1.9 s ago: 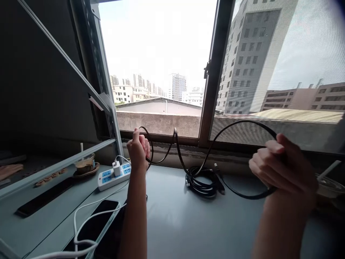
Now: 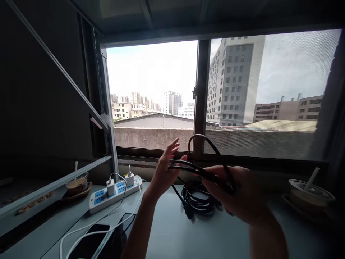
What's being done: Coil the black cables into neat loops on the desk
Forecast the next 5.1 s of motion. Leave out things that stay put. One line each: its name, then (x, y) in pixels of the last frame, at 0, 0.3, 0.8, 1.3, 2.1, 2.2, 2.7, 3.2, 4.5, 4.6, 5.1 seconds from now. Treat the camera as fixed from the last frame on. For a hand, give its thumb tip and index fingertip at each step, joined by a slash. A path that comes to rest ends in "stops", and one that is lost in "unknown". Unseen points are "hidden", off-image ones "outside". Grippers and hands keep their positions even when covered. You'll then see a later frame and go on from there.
black cable: (201, 165) (190, 167) (188, 173) (192, 169) (195, 160) (196, 158) (196, 151) (189, 163) (192, 168) (191, 171) (184, 172)
left hand: (185, 157)/(180, 139) (182, 156)/(182, 157) (178, 156)/(171, 177) (176, 155)/(172, 165) (187, 166)/(188, 173) (191, 168)/(191, 177) (183, 153)/(186, 163) (170, 153)/(173, 150) (177, 147)/(172, 167) (177, 147)/(169, 166) (178, 155)/(160, 170)
right hand: (201, 179)/(196, 176) (195, 173)/(196, 177) (192, 162)/(192, 155) (199, 158)/(198, 156) (207, 150)/(203, 151) (205, 152)/(201, 149) (208, 153)/(211, 153) (194, 159)/(199, 145) (206, 155)/(203, 151) (201, 153)/(202, 147) (195, 160)/(197, 160)

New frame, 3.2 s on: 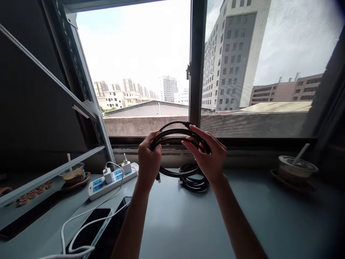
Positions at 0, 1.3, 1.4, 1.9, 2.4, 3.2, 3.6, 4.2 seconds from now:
black cable: (180, 147) (183, 153) (182, 155) (175, 157) (176, 151) (197, 149) (196, 161) (195, 170)
left hand: (161, 139)/(163, 136) (165, 131)/(162, 153) (166, 132)/(159, 152) (166, 139)/(148, 157) (158, 128)/(149, 148) (189, 150)/(185, 155) (188, 160)/(186, 164) (184, 169)/(184, 168)
right hand: (186, 143)/(190, 128) (197, 138)/(195, 135) (192, 137)/(193, 131) (186, 144)/(189, 144) (195, 136)/(188, 125) (205, 133)/(205, 129) (204, 154)/(201, 148) (200, 161)/(199, 160)

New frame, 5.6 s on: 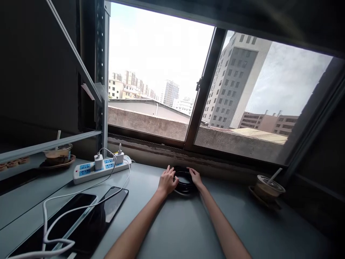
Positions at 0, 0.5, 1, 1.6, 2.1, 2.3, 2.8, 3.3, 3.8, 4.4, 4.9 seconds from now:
left hand: (176, 177)/(176, 172) (175, 176)/(175, 168) (175, 177)/(174, 171) (175, 178)/(173, 168) (175, 177)/(172, 169) (170, 173)/(169, 169) (163, 174)/(164, 175) (164, 174)/(165, 176) (165, 173)/(166, 172) (190, 195)/(193, 185) (189, 195)/(186, 187)
right hand: (187, 168)/(186, 167) (197, 174)/(193, 172) (195, 177)/(193, 169) (194, 180)/(191, 173) (198, 180)/(194, 174) (199, 182)/(194, 176) (201, 185)/(196, 182) stops

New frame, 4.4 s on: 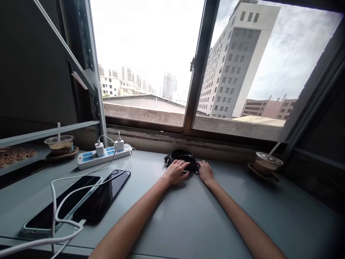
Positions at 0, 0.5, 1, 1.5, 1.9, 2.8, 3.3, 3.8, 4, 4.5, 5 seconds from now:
black cable: (181, 158) (182, 158) (181, 159) (171, 159) (147, 158) (145, 156) (141, 151) (147, 147) (145, 155) (137, 144) (140, 115)
bundle of coiled black cables: (184, 166) (185, 166) (185, 167) (173, 167) (147, 166) (147, 162) stops
left hand: (189, 173)/(191, 164) (188, 174)/(185, 167) (186, 175)/(183, 170) (181, 174)/(176, 171) (162, 165)/(160, 163) (161, 159)/(154, 163) (150, 146)/(149, 146) (159, 146)/(158, 146) (162, 155)/(160, 155) (147, 135)/(147, 138) (143, 99)/(148, 106)

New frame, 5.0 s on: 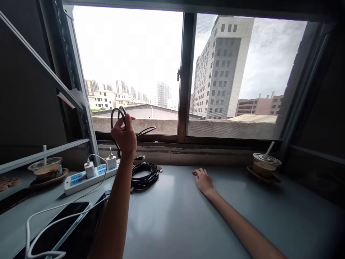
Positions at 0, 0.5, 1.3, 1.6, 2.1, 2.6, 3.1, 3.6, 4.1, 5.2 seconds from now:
black cable: (128, 131) (141, 142) (130, 127) (146, 132) (161, 128) (161, 135) (169, 143) (178, 137) (182, 147) (171, 139)
left hand: (129, 115)/(136, 121) (129, 115)/(136, 119) (130, 106)/(133, 133) (128, 106)/(130, 131) (95, 109)/(110, 133) (101, 105)/(116, 135) (149, 111)/(150, 138) (185, 142)/(176, 156) (185, 138)/(179, 131) (159, 131)/(156, 141)
right hand: (198, 176)/(193, 175) (184, 154)/(178, 165) (156, 129)/(152, 142) (181, 116)/(178, 123) (218, 115)/(213, 118) (218, 107)/(207, 108) (172, 124)/(166, 129) (180, 120)/(175, 124) (183, 127)/(181, 127) (179, 120)/(178, 129)

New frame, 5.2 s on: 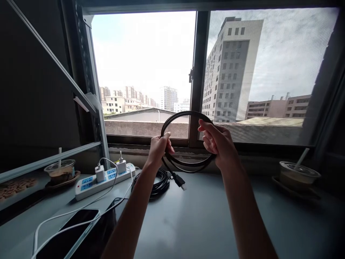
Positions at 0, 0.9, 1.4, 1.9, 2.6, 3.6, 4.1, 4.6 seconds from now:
black cable: (188, 142) (187, 133) (184, 138) (186, 142) (185, 146) (184, 152) (183, 152) (198, 159)
left hand: (173, 134)/(170, 145) (170, 131)/(173, 137) (168, 130)/(171, 134) (175, 126)/(175, 136) (167, 128)/(168, 137) (175, 128)/(161, 142) (170, 130)/(160, 145) (194, 156)/(188, 158)
right hand: (200, 121)/(198, 131) (201, 121)/(202, 120) (196, 125)/(198, 113) (198, 125)/(198, 121) (197, 127)/(196, 123) (190, 130)/(186, 144) (201, 121)/(186, 122) (201, 145)/(198, 143)

